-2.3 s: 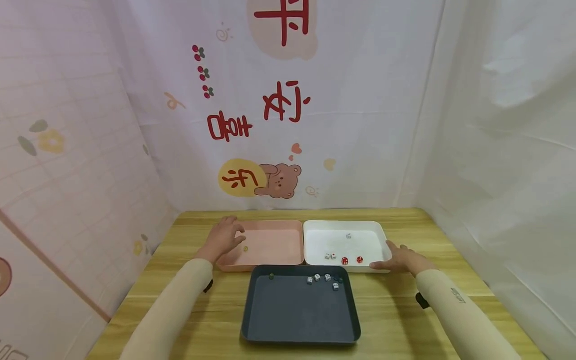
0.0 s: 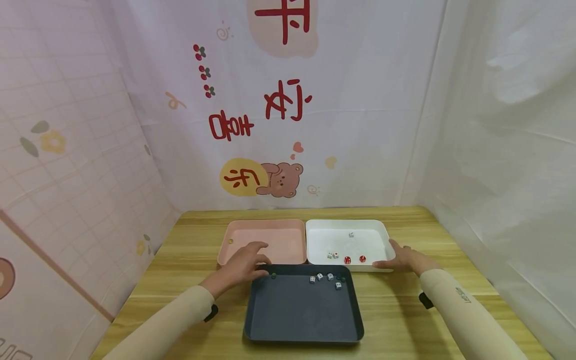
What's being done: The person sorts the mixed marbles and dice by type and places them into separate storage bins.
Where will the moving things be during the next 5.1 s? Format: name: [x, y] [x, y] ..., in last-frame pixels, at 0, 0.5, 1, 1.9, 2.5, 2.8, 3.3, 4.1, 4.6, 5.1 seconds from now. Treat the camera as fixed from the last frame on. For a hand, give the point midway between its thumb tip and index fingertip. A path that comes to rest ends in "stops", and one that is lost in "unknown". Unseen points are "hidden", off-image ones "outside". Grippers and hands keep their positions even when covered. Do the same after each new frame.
yellow glass marble: [274, 275] [274, 275] [274, 275] [276, 279] [274, 280] [274, 279] [271, 267] [266, 247] [265, 240] [302, 243]
left hand: [269, 272] [272, 277] [272, 279] [274, 283] [273, 286] [272, 283] [268, 269] [261, 247] [260, 240] [257, 239]

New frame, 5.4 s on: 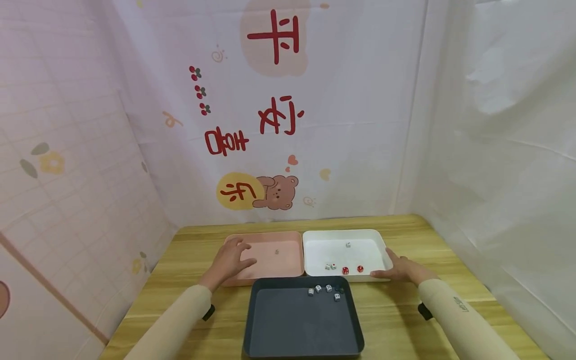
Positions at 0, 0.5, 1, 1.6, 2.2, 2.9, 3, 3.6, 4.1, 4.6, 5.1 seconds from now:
left hand: [252, 256] [248, 270] [252, 290] [252, 298] stops
right hand: [383, 262] [383, 262] [384, 262] [384, 261] [384, 262] [384, 261] [383, 261] [363, 258] [344, 263] [328, 271] [315, 284]

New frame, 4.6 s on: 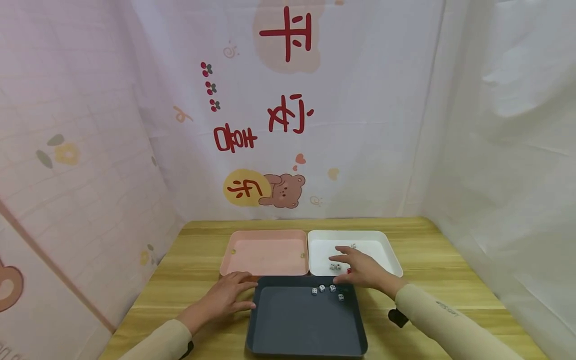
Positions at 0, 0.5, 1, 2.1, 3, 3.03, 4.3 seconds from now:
white die: [314, 291] [314, 291] [314, 291] [313, 295] [320, 284] [321, 282] [360, 250]
right hand: [333, 272] [319, 284] [316, 291] [315, 299] [322, 287] [323, 286] [362, 255]

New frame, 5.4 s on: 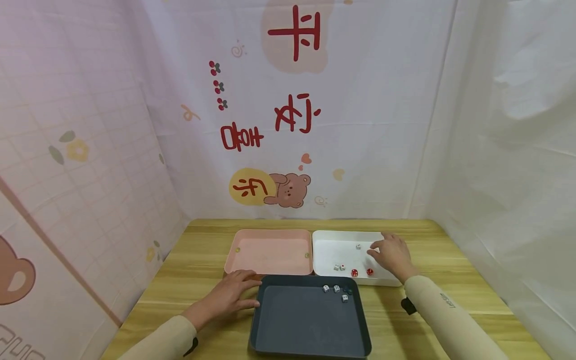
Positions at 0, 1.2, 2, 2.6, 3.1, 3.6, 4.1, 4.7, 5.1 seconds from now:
white die: [345, 297] [345, 297] [345, 297] [345, 297] [345, 297] [342, 298] [341, 298] [336, 285] [339, 271]
right hand: [371, 252] [350, 260] [338, 270] [331, 281] [338, 295] [342, 302] [342, 302] [337, 289] [341, 275]

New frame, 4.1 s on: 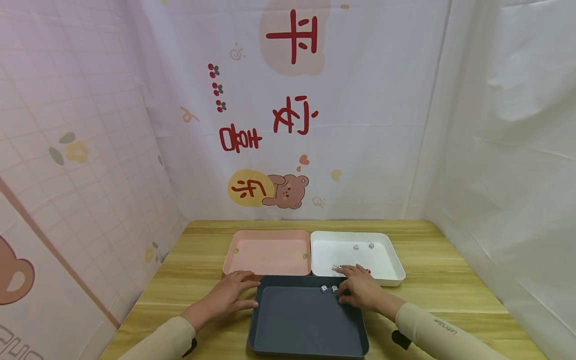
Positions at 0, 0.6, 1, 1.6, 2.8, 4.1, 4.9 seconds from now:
white die: [339, 297] [334, 284] [337, 270] [358, 254] hidden hidden [368, 260]
right hand: [340, 301] [335, 288] [339, 275] [360, 258] [353, 257] [335, 268] [326, 278]

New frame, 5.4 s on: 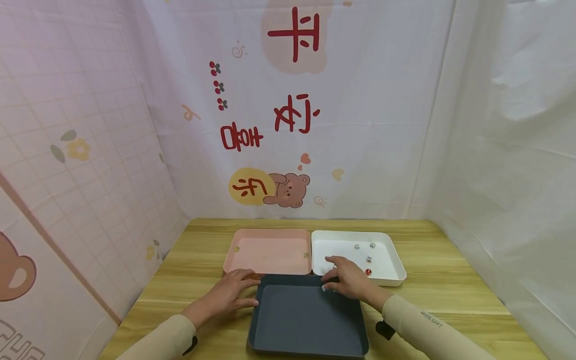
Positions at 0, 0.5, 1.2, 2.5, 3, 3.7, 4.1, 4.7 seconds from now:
white die: [324, 288] [324, 288] [326, 293] [327, 273] [342, 255] hidden hidden hidden
right hand: [325, 287] [325, 291] [328, 297] [330, 277] [344, 260] [354, 246] [350, 248] [341, 258]

